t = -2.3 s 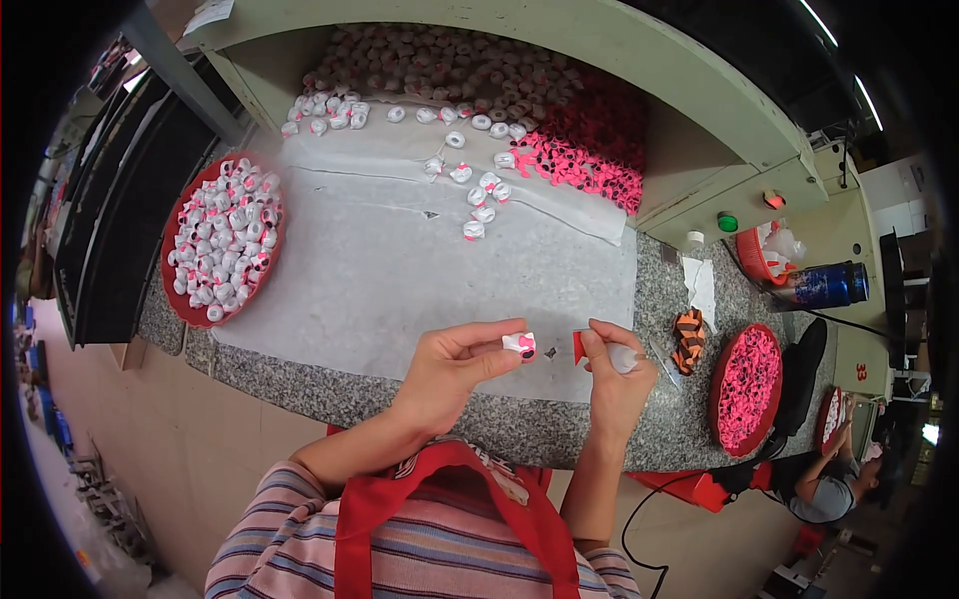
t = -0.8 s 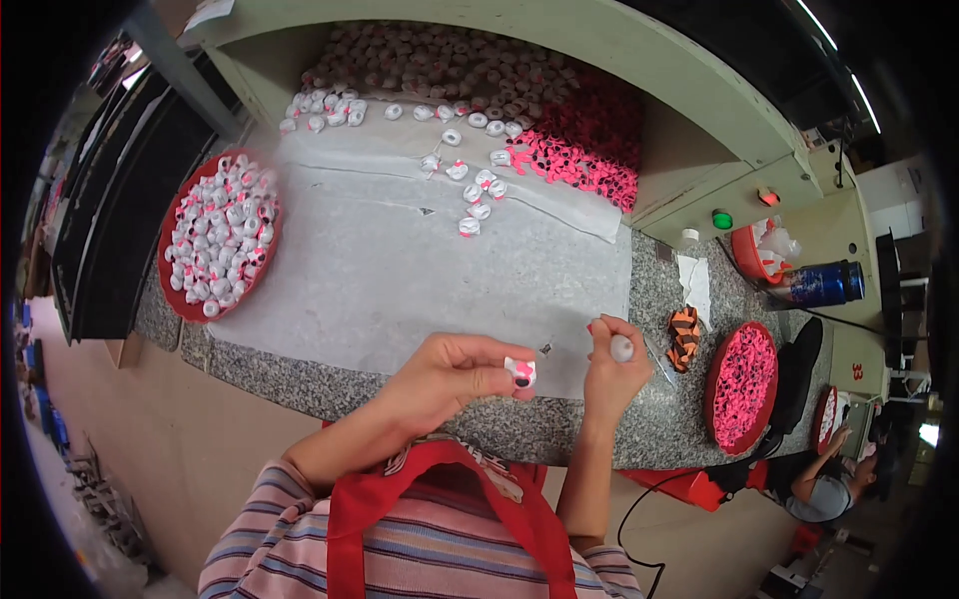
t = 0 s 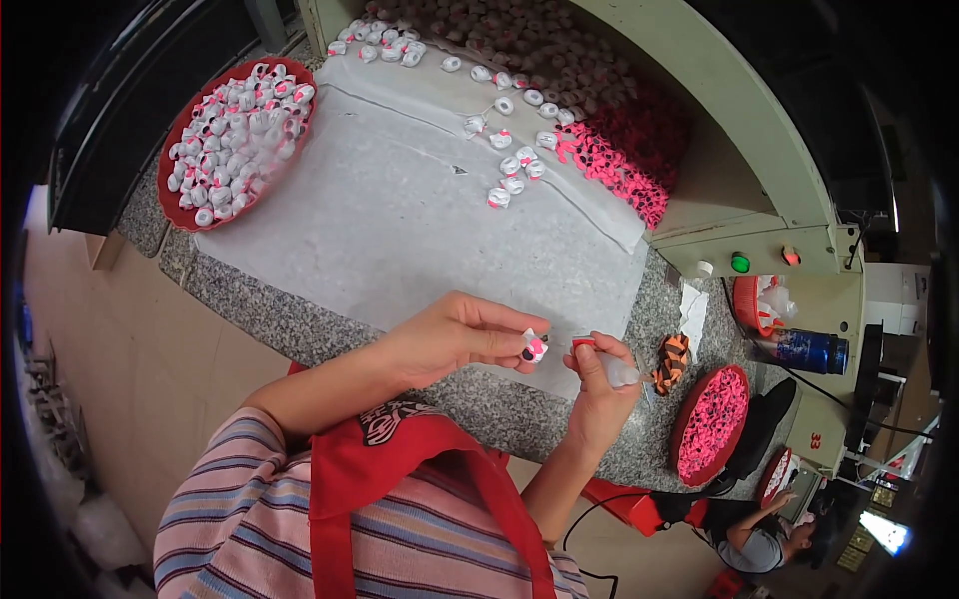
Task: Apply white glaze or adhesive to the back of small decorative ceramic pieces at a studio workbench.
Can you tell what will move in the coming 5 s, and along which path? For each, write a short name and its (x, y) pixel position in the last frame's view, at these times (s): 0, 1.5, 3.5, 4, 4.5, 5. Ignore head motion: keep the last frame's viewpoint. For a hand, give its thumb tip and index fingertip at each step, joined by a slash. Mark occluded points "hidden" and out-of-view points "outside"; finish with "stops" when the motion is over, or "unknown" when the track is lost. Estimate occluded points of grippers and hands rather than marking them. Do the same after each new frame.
white and pink ceramic piece: (533, 347) (524, 338) (764, 284) hidden hidden hidden
white and pink ceramic piece: (503, 105) (503, 105) (503, 105) (503, 105) (503, 105) (534, 207)
translucent glue squeeze bottle: (616, 371) (573, 386) (772, 302) (753, 342) (730, 384) (646, 350)
small flat red scraper: (581, 346) hidden (690, 322) stops
left hand: (519, 341)/(542, 326) (516, 349)/(532, 322) (569, 318)/(566, 312) (508, 269)/(498, 263) (478, 120)/(482, 105) (516, 194)/(540, 176)
right hand: (583, 346)/(594, 337) (533, 353)/(545, 346) (764, 286)/(761, 284) (766, 155)/(760, 160) (723, 353)/(724, 346) (633, 342)/(646, 339)

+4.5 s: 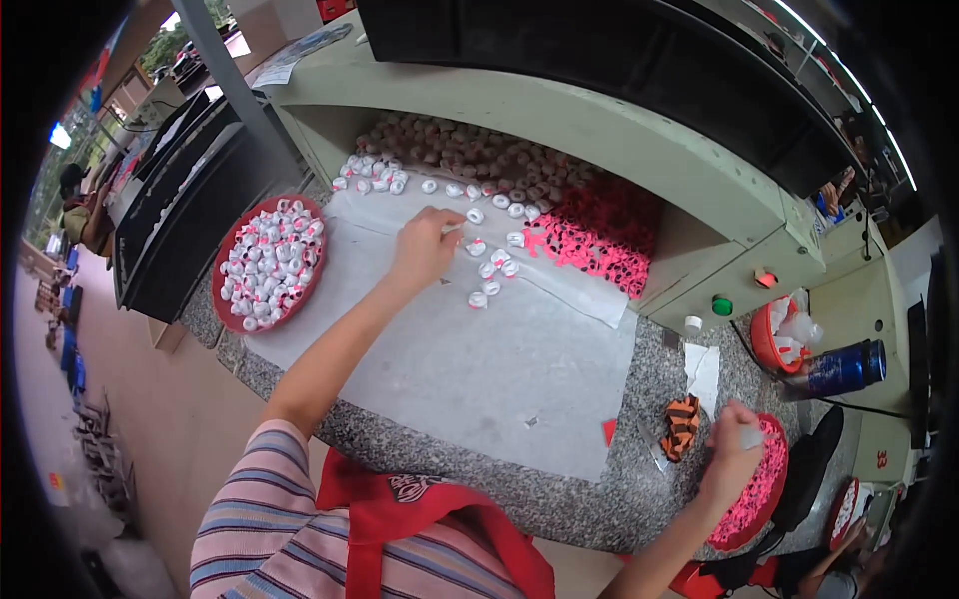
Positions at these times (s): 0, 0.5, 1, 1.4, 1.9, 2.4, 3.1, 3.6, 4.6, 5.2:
white and pink ceramic piece: (475, 216) (482, 308) (471, 358) (468, 375) (467, 371) (467, 373) (468, 376) (476, 376) (473, 376) (473, 356)
translucent glue squeeze bottle: (745, 437) (657, 420) (580, 409) (561, 464) (517, 480) (516, 478) (516, 480) (516, 481) (517, 482) (550, 437)
left hand: (460, 234)/(462, 219) (467, 300)/(495, 278) (457, 367)/(488, 340) (464, 396)/(475, 346) (463, 391)/(469, 352) unknown
right hand: (731, 407)/(734, 399) (642, 414)/(657, 410) (556, 418)/(585, 392) (550, 464)/(578, 434) (494, 477)/(525, 455) (495, 471)/(524, 451) (496, 467)/(524, 451) (493, 469)/(524, 451) (498, 469)/(520, 453) (537, 428)/(557, 409)

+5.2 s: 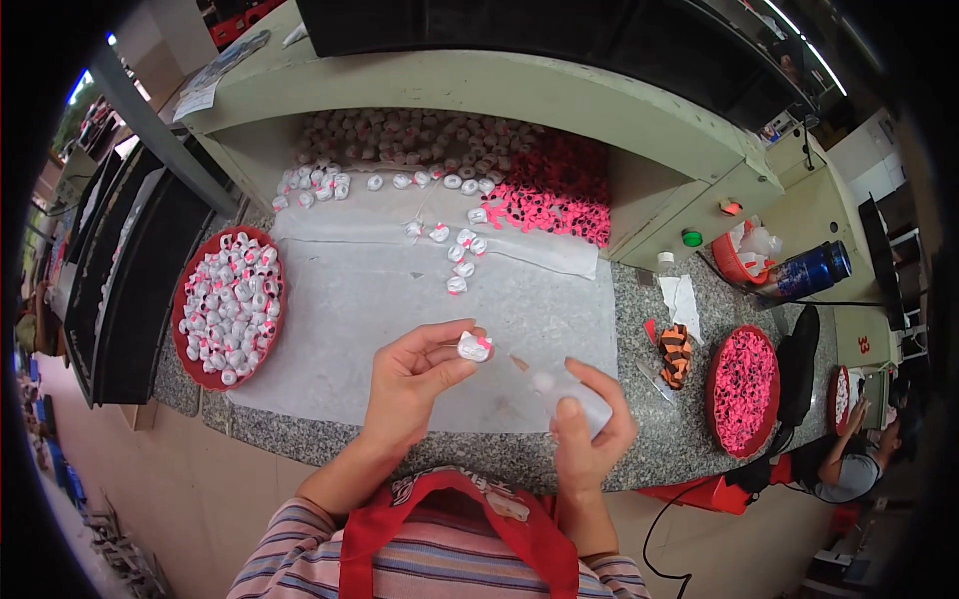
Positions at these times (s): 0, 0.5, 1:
white and pink ceramic piece: (475, 346) (419, 315) (393, 313)
translucent glue squeeze bottle: (572, 401) (575, 212) hidden
left hand: (469, 366)/(470, 325) (420, 331)/(417, 300) (390, 326)/(388, 298)
right hand: (559, 397)/(569, 373) (559, 207)/(563, 203) (560, 134)/(577, 118)

